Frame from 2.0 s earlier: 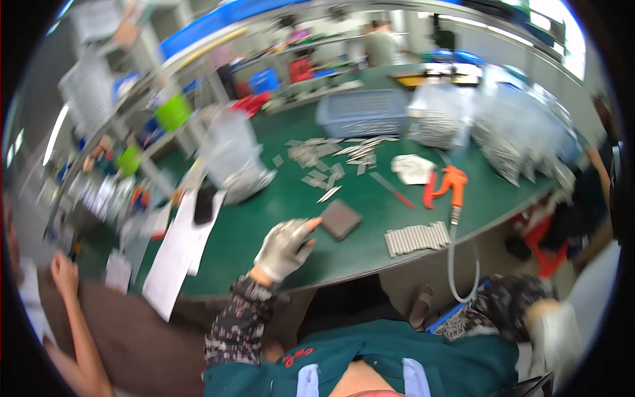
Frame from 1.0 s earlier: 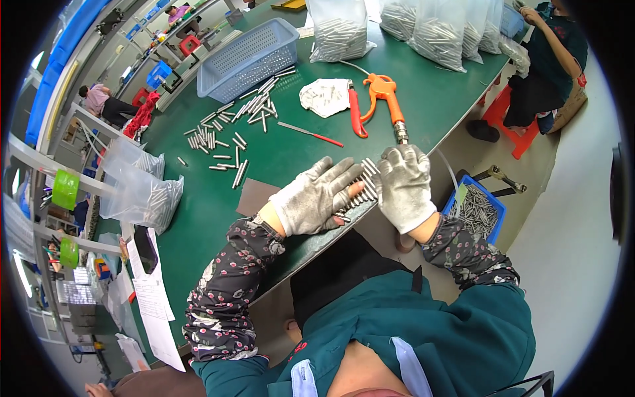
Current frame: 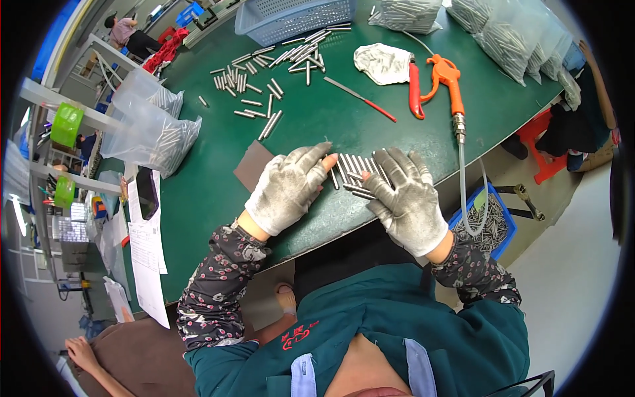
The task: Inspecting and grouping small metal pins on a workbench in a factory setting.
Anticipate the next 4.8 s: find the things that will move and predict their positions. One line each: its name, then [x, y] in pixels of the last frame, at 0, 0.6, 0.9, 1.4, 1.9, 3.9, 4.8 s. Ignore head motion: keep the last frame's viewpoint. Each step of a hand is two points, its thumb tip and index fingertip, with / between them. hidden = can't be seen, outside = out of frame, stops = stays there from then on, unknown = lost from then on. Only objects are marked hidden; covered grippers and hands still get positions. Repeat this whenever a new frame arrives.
bunch of metal pins: [359, 173] [356, 169] [357, 172] [360, 169] [353, 172] [340, 169] [358, 182]
left hand: [317, 186]/[336, 156] [286, 172]/[281, 161] [312, 169]/[293, 160] [359, 201]/[368, 189] [357, 222]/[351, 216] [321, 201]/[315, 153] [309, 209]/[323, 163]
right hand: [374, 205]/[372, 177] [374, 200]/[382, 192] [371, 200]/[380, 192] [417, 172]/[427, 168] [408, 169]/[413, 162] [368, 194]/[362, 155] [384, 192]/[388, 152]

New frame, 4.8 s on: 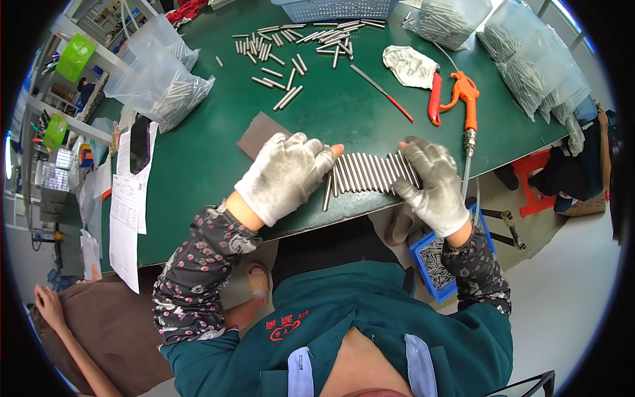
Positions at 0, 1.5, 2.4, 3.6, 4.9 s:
bunch of metal pins: [369, 173] [389, 177] [360, 143] [299, 114] [333, 115]
left hand: [313, 190]/[337, 146] [365, 181]/[400, 160] [356, 160]/[369, 140] [320, 110]/[306, 97] [355, 135]/[347, 112]
right hand: [393, 187]/[404, 149] [411, 162]/[406, 148] [410, 162]/[409, 143] [320, 159]/[333, 155] [334, 257]/[328, 241]

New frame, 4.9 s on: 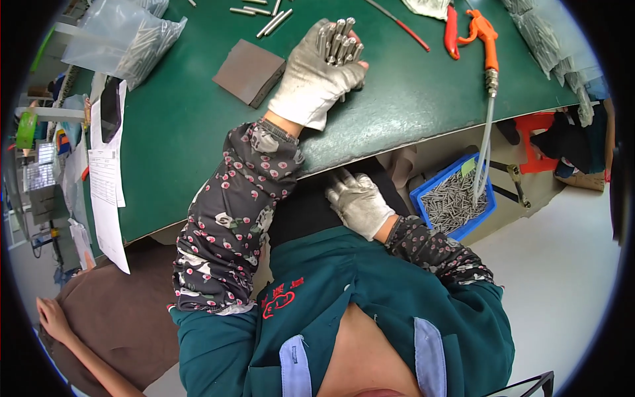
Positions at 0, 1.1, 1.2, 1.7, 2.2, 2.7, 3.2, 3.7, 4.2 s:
bunch of metal pins: [338, 44] [346, 67] [347, 66] [336, 60] [333, 59] [252, 44] [235, 46] [238, 43] [276, 48]
left hand: [364, 66]/[354, 41] [363, 90]/[355, 55] [362, 87]/[354, 53] [364, 74]/[342, 38] [348, 65]/[335, 19] [285, 39]/[250, 23] [251, 28]/[229, 24] [281, 33]/[243, 13] [311, 48]/[277, 19]
right hand: [338, 207]/[330, 189] [365, 72]/[361, 65] [367, 73]/[365, 61] [363, 28]/[314, 38] [339, 21]/[313, 26] [281, 26]/[251, 31] [263, 72]/[259, 68] [271, 68]/[256, 65] [319, 43]/[280, 39]

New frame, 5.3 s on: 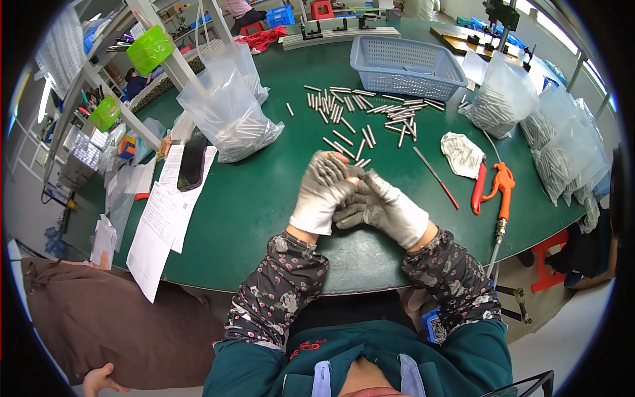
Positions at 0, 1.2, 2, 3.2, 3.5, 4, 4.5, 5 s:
bunch of metal pins: [331, 172] [358, 195] [357, 198] [287, 214] [280, 206] [294, 202] [292, 199] [289, 196]
left hand: [358, 183]/[344, 160] [371, 206]/[367, 177] [369, 204]/[367, 179] [295, 203]/[298, 194] [308, 210]/[300, 187] [312, 214]/[298, 196] [309, 214]/[297, 191] [311, 212]/[297, 186]
right hand: [372, 173]/[340, 176] [372, 175]/[347, 174] [367, 181]/[345, 180] [294, 236]/[282, 189] [297, 230]/[283, 189] [313, 208]/[309, 192] [309, 203]/[307, 189] [309, 200]/[307, 185]

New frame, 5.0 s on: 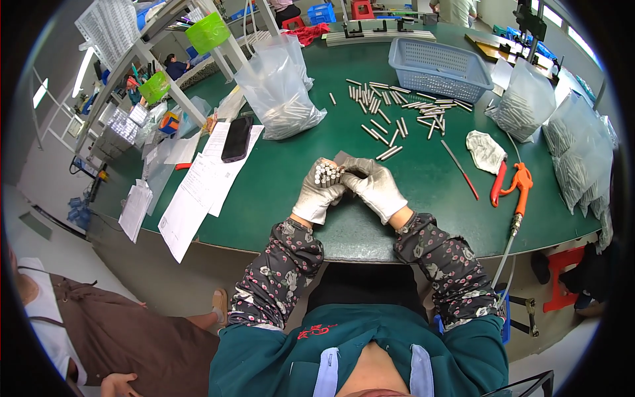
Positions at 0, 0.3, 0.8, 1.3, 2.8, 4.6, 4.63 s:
bunch of metal pins: [326, 175] [324, 174] [326, 174] [328, 175] [331, 190] [333, 176] [332, 175]
left hand: [344, 190]/[334, 166] [345, 185]/[337, 167] [353, 189]/[350, 182] [348, 189]/[340, 173] [347, 205]/[338, 184] [350, 190]/[336, 171] [350, 190]/[337, 171]
right hand: [344, 178]/[344, 165] [338, 185]/[340, 171] [341, 184]/[339, 171] [344, 185]/[339, 174] [474, 75]/[475, 71] [458, 67]/[460, 66] [459, 68]/[461, 67]

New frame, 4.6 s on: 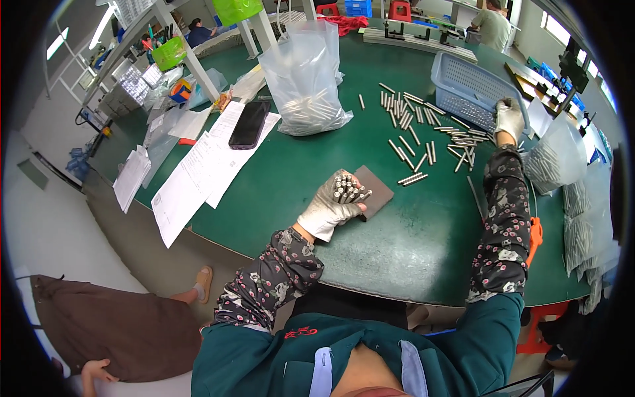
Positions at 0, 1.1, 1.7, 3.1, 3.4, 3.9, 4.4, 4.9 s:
single metal pin: hidden hidden hidden hidden hidden hidden [384, 188] [388, 208]
right hand: [498, 100]/[500, 99] [368, 196]/[366, 182] [369, 196]/[369, 181] [388, 174]/[386, 168] [352, 193]/[358, 184] [348, 193]/[360, 187] [389, 162]/[389, 160] [370, 173]/[372, 163]

